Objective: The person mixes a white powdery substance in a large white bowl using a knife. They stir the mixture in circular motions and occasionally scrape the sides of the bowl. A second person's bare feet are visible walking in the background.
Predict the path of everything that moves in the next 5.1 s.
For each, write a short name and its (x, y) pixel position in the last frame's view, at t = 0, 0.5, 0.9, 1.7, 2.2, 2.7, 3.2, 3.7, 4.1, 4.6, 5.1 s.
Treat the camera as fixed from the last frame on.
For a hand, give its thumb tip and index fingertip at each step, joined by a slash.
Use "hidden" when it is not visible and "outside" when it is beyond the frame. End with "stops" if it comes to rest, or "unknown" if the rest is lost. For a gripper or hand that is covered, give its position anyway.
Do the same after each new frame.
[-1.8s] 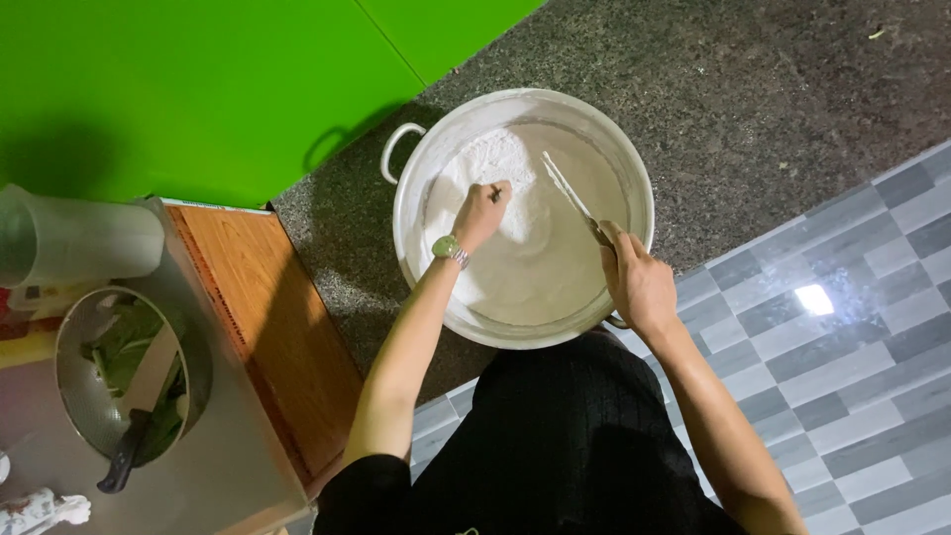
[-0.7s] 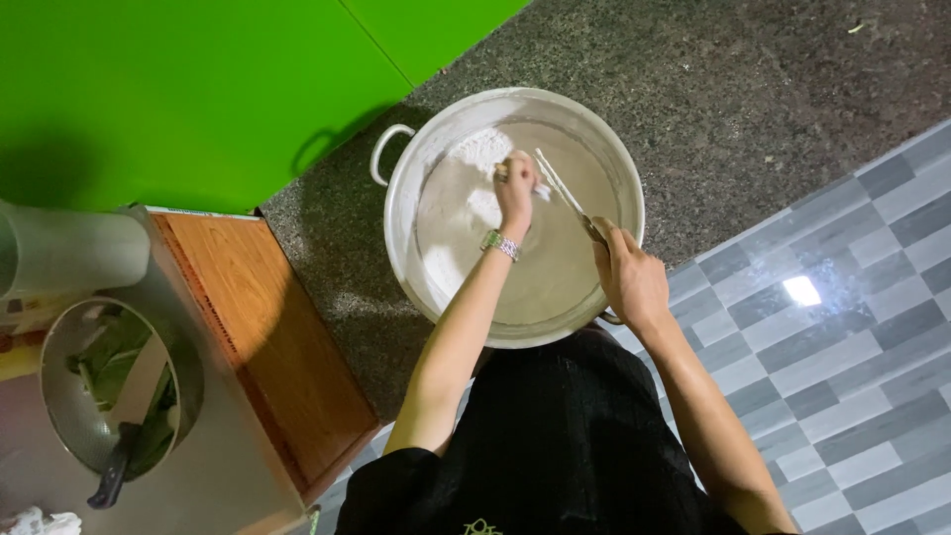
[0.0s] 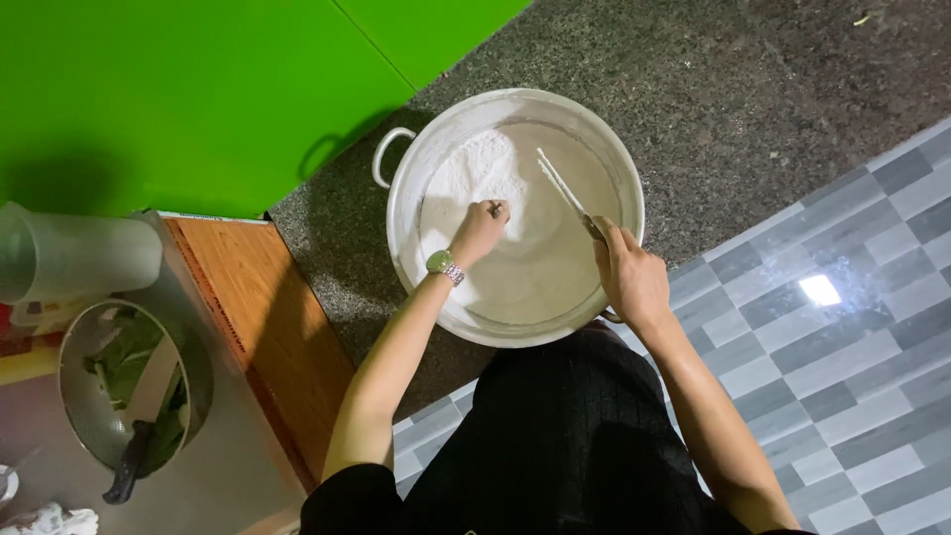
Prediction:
small metal spoon: (496, 210) (503, 193) (468, 155) (499, 209) (511, 176) (481, 188) (504, 218) (466, 283) (441, 295) (405, 279) (404, 261)
pair of flour-coated chopsticks: (571, 196) (573, 198) (573, 195) (570, 191) (571, 191) (572, 192) (566, 201) (562, 191) (561, 179) (586, 236) (548, 294)
left hand: (503, 214)/(499, 233) (505, 189)/(510, 195) (481, 140)/(489, 152) (515, 197)/(510, 216) (522, 169)/(521, 183) (479, 166)/(480, 176) (508, 200)/(511, 213) (485, 277)/(484, 293) (447, 288)/(456, 293) (406, 257)/(417, 259) (408, 249)/(413, 246)
right hand: (597, 247)/(595, 223) (598, 250)/(599, 226) (599, 247)/(599, 221) (596, 242)/(597, 216) (600, 242)/(599, 218) (599, 244)/(599, 217) (591, 247)/(587, 228) (598, 224)/(577, 201) (597, 213)/(574, 189) (611, 245)/(604, 243) (577, 304)/(549, 301)

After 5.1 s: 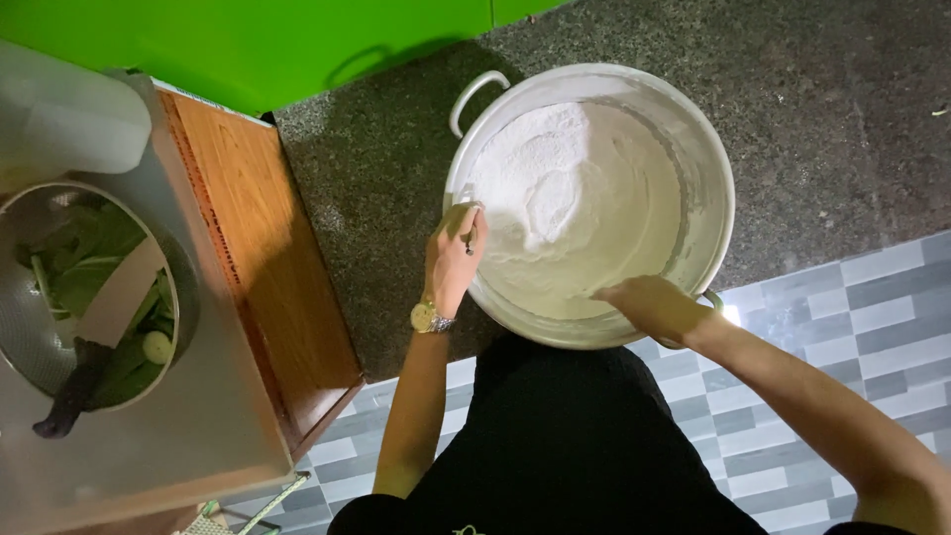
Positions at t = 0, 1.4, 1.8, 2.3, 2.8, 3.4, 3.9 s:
pair of flour-coated chopsticks: (602, 296) (528, 199) (534, 190) (545, 165) (623, 143) (666, 212) (596, 291)
right hand: (632, 315)/(601, 303) (561, 206)/(558, 212) (568, 199)/(560, 198) (577, 184)/(550, 168) (652, 172)/(627, 154) (691, 234)/(678, 236) (612, 296)/(594, 293)

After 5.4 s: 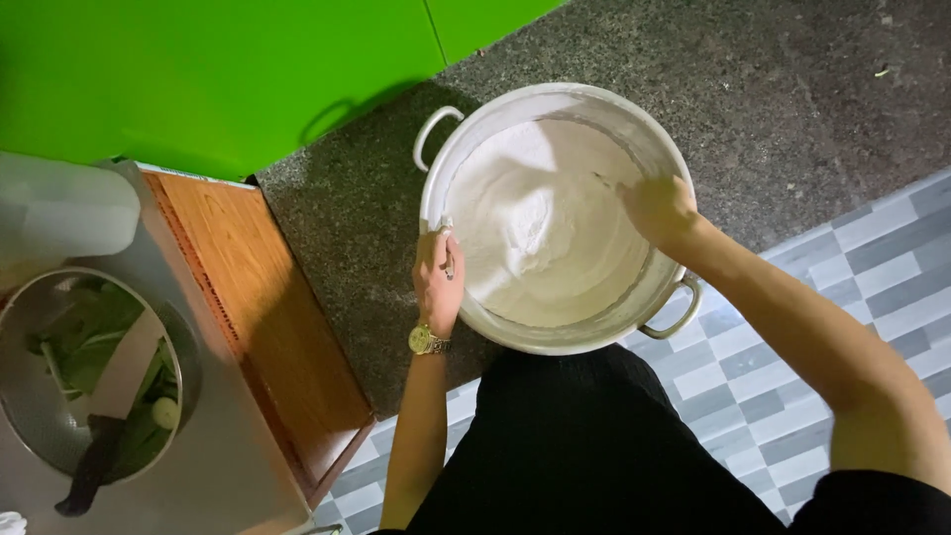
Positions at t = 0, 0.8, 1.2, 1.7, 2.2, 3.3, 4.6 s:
small metal spoon: (449, 251) (447, 252) (463, 254) (479, 261) (490, 250) (503, 254) (473, 254)
pair of flour-coated chopsticks: (615, 186) (542, 271) (509, 262) (473, 239) (479, 236) (488, 240) (506, 247)
left hand: (449, 240)/(452, 233) (449, 239)/(450, 230) (472, 234)/(464, 225) (503, 252)/(466, 228) (568, 343)/(558, 336) (734, 499)/(748, 526) (483, 246)/(477, 237)
right hand: (645, 198)/(636, 213) (564, 275)/(540, 268) (525, 264)/(509, 247) (488, 260)/(506, 268) (506, 253)/(481, 247) (500, 257)/(495, 252) (528, 253)/(537, 260)

